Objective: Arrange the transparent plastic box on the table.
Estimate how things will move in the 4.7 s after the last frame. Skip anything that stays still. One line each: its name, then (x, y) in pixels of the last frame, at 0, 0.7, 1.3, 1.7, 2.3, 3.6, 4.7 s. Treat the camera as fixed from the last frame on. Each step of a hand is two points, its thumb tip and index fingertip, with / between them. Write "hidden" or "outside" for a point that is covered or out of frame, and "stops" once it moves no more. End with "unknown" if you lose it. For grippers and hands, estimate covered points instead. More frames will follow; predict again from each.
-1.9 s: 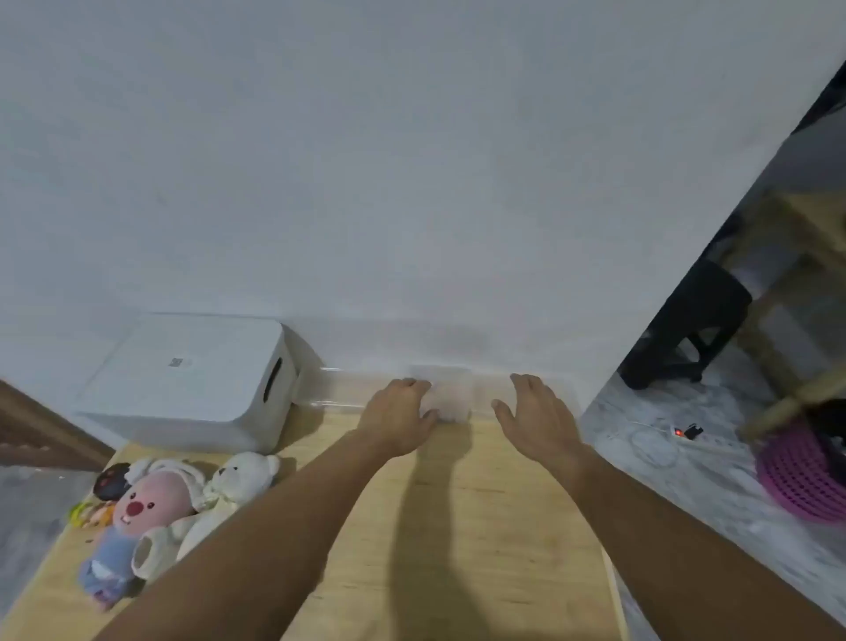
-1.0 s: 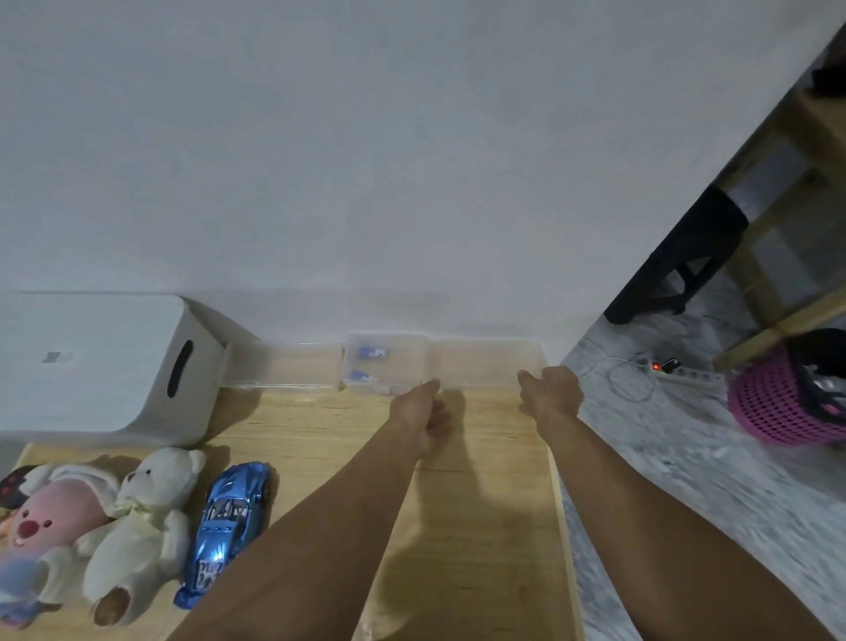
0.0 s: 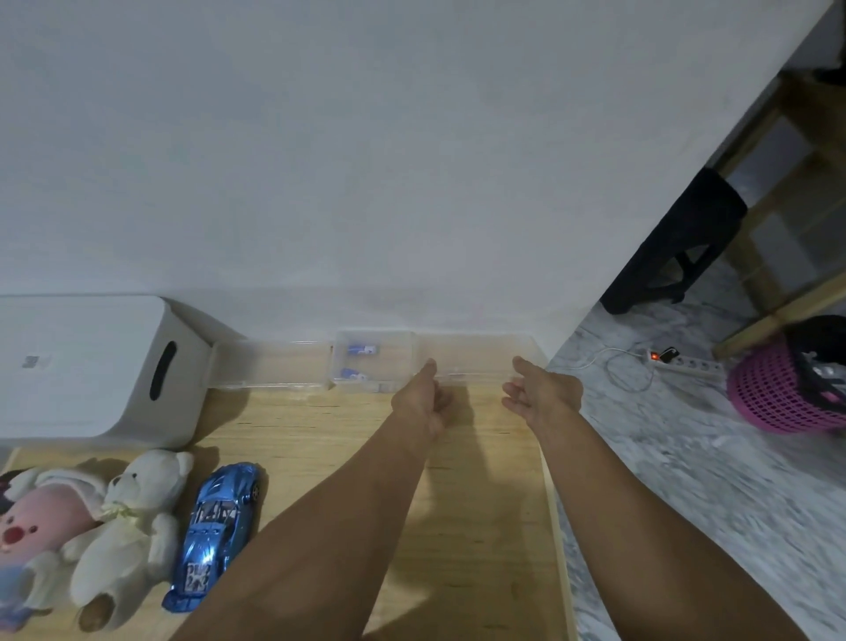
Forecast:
left hand: (441, 361)/(444, 378) (335, 372)/(342, 391) (340, 372)/(346, 390) (317, 367)/(337, 389) (234, 384)/(239, 391) (239, 418)/(230, 374) (231, 426)/(229, 372)
right hand: (509, 363)/(520, 379) (393, 380)/(402, 394) (376, 374)/(369, 394) (374, 366)/(366, 383) (291, 379)/(295, 394) (284, 361)/(278, 369) (282, 369)/(272, 371)

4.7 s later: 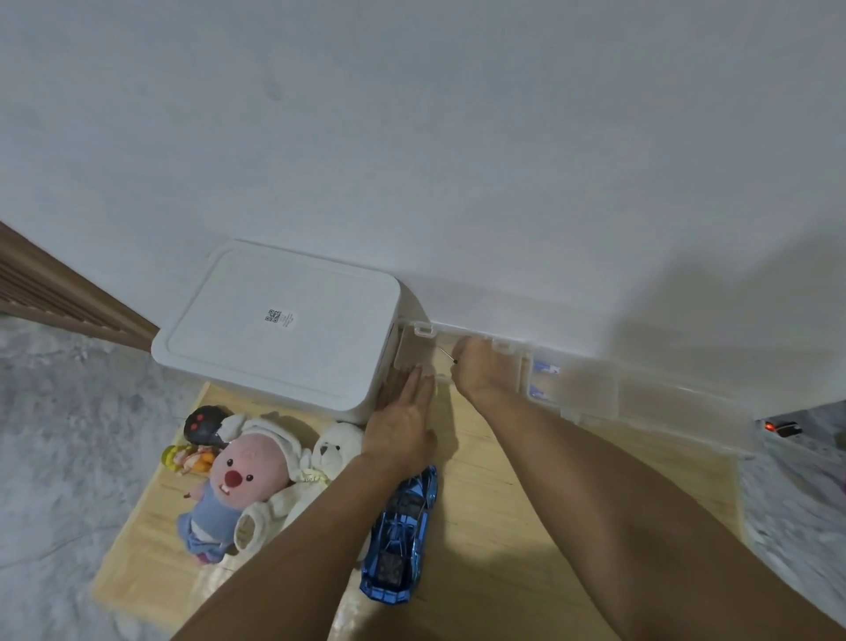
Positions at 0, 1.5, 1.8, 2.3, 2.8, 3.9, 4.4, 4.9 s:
small black screwdriver: (451, 355) (480, 426) (483, 454) (493, 478) (502, 499) stops
pair of blue batteries: (546, 367) (546, 367) (546, 367) (546, 367) (546, 367) (546, 367) (544, 376) (542, 385)
left hand: (428, 421)/(429, 364) (411, 462)/(395, 445) (420, 514)/(391, 475) (423, 513)/(390, 466) (527, 471)/(519, 414) (543, 429)/(545, 354) (535, 424)/(547, 353) (536, 424)/(545, 352)
right hand: (467, 370)/(455, 369) (491, 438)/(471, 425) (495, 468)/(480, 459) (503, 495)/(498, 482) (570, 438)/(568, 425) (578, 389)/(562, 378) unknown

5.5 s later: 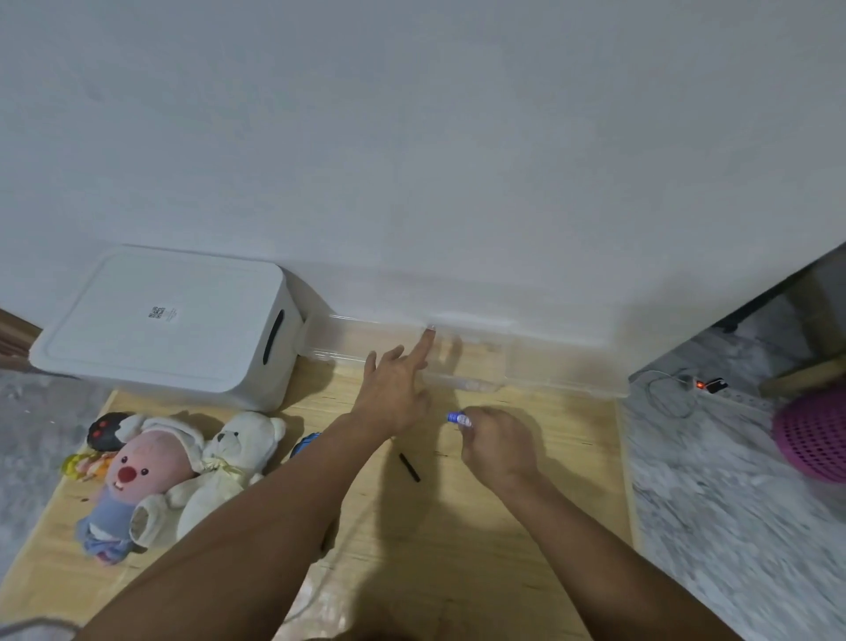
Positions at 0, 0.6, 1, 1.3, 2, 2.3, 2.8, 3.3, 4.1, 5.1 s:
pair of blue batteries: (459, 419) (457, 439) (468, 443) stops
single blue battery: hidden hidden hidden hidden (456, 373) (461, 369) (481, 420) (480, 431) (481, 439) (481, 439)
left hand: (424, 389)/(425, 322) (426, 392)/(427, 323) (423, 392)/(427, 325) (421, 393)/(426, 324) (425, 394)/(425, 327) (426, 395)/(426, 326) (425, 398)/(426, 333) (422, 392)/(422, 352) (425, 402)/(433, 356) (422, 412)/(431, 354)
right hand: (469, 424)/(467, 422) (475, 482)/(476, 456) (465, 421)/(469, 404) (466, 383)/(462, 366) (464, 382)/(450, 372) (463, 378)/(456, 368) (485, 425)/(479, 423) (489, 428)/(481, 421) (469, 401)/(476, 384) (478, 401)/(479, 383)

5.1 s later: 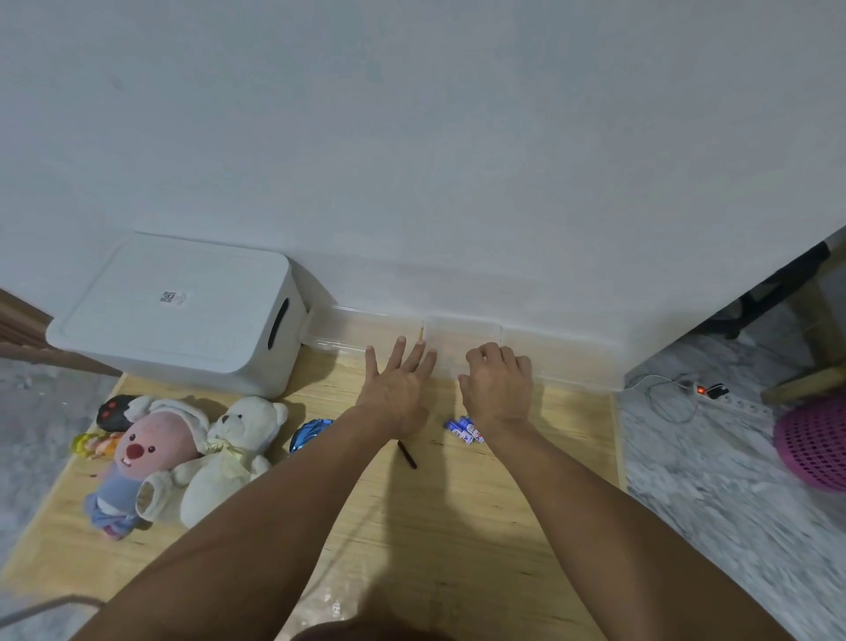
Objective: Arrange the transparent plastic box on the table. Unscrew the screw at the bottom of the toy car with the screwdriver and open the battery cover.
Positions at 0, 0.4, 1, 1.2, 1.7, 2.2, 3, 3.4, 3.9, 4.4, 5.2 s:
blue toy car: (309, 437) (309, 437) (322, 462) (332, 452) (367, 374) (386, 309) (387, 258) (387, 258) (388, 263) (387, 266) (388, 271)
small black screwdriver: (406, 453) (405, 451) (401, 444) (408, 433) (419, 346) (429, 256) (412, 159) (410, 164) (407, 164) (399, 164) (402, 175)
left hand: (420, 400)/(431, 344) (340, 416)/(334, 401) (323, 474)/(294, 440) (339, 457)/(315, 436) (371, 371)/(363, 366) (381, 288)/(402, 294) (376, 229)/(352, 170) (376, 229)/(352, 172) (373, 230)/(354, 176) (373, 232)/(357, 176) (372, 234)/(360, 187)
right hand: (476, 392)/(477, 375) (406, 430)/(409, 428) (410, 453)/(408, 445) (413, 431)/(407, 420) (431, 333)/(451, 337) (447, 240)/(455, 235) (413, 169)/(433, 135) (408, 176)/(424, 143) (411, 171)/(411, 143) (405, 165)/(398, 134) (414, 167)/(403, 135)

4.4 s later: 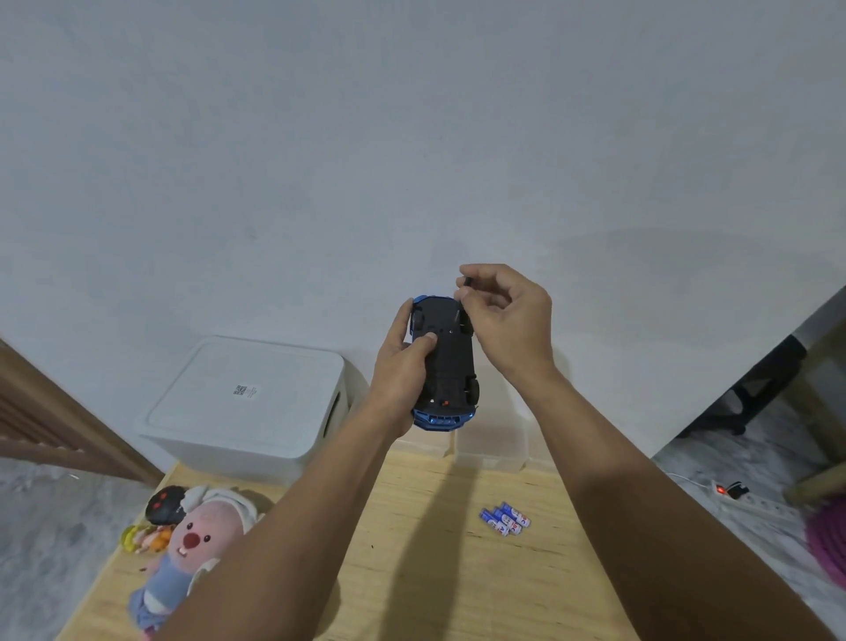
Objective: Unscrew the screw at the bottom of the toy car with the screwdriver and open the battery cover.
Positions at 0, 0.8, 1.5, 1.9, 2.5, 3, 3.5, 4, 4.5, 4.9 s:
blue toy car: (443, 363) (444, 367) (445, 369) (449, 372) (445, 373) (445, 374) (445, 373) (444, 373) (443, 391) (439, 395)
small black screwdriver: (464, 292) (463, 298) (463, 296) (463, 296) (462, 301) (464, 305) (465, 305) (468, 301) (469, 367) (471, 410)
left hand: (434, 337)/(420, 297) (434, 339)/(425, 304) (433, 340)/(418, 304) (437, 341)/(440, 304) (434, 343)/(436, 307) (434, 344)/(435, 309) (433, 345)/(434, 309) (432, 345)/(431, 309) (433, 359)/(436, 323) (428, 365)/(432, 330)
right hand: (464, 292)/(461, 272) (469, 292)/(462, 272) (459, 294)/(458, 273) (456, 294)/(456, 271) (465, 292)/(457, 273) (473, 299)/(460, 273) (480, 297)/(463, 274) (479, 285)/(467, 268) (450, 351)/(444, 350) (452, 355)/(450, 355)

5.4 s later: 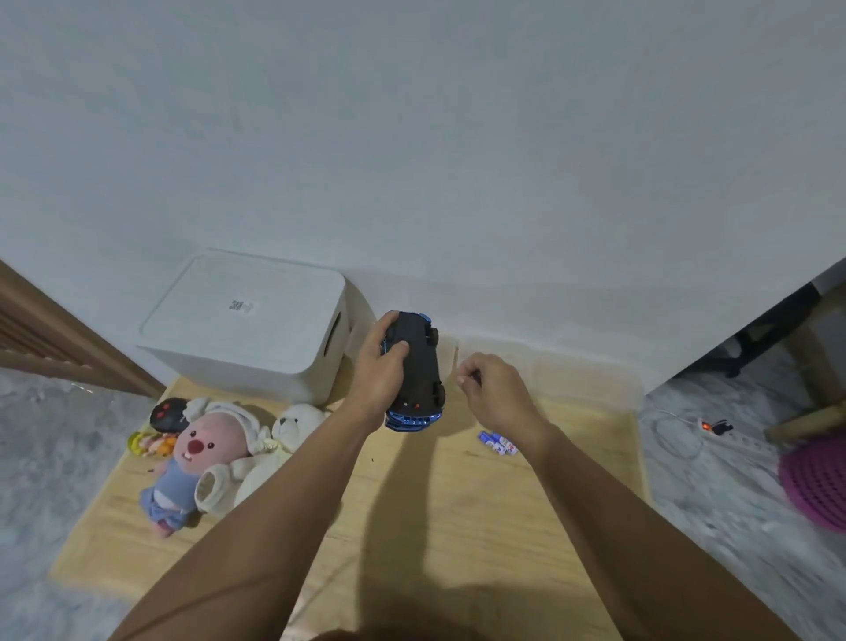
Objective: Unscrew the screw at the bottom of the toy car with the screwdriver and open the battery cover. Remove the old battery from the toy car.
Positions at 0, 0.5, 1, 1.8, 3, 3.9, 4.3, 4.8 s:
blue toy car: (414, 371) (397, 427) (397, 431) (416, 430) (373, 434) (405, 415) (415, 410) (417, 407)
small black screwdriver: (476, 378) (467, 423) (460, 463) stops
black battery cover: (418, 366) (418, 366) (418, 366) (412, 420) (424, 428) hidden hidden hidden
blue and white battery: hidden hidden hidden hidden (348, 410) (348, 410) (391, 397) (394, 389)
left hand: (402, 343)/(403, 312) (386, 401)/(384, 369) (376, 408)/(385, 373) (391, 420)/(405, 371) (353, 415)/(362, 378) (394, 432)/(387, 358) (417, 429)/(417, 360) (417, 425)/(414, 357)
right hand: (469, 378)/(461, 384) (468, 466)/(457, 469) (457, 450)/(458, 435) (424, 405)/(410, 394) (447, 440)/(442, 428) (421, 397)/(419, 399) (437, 393)/(433, 394) (428, 382)/(435, 382)

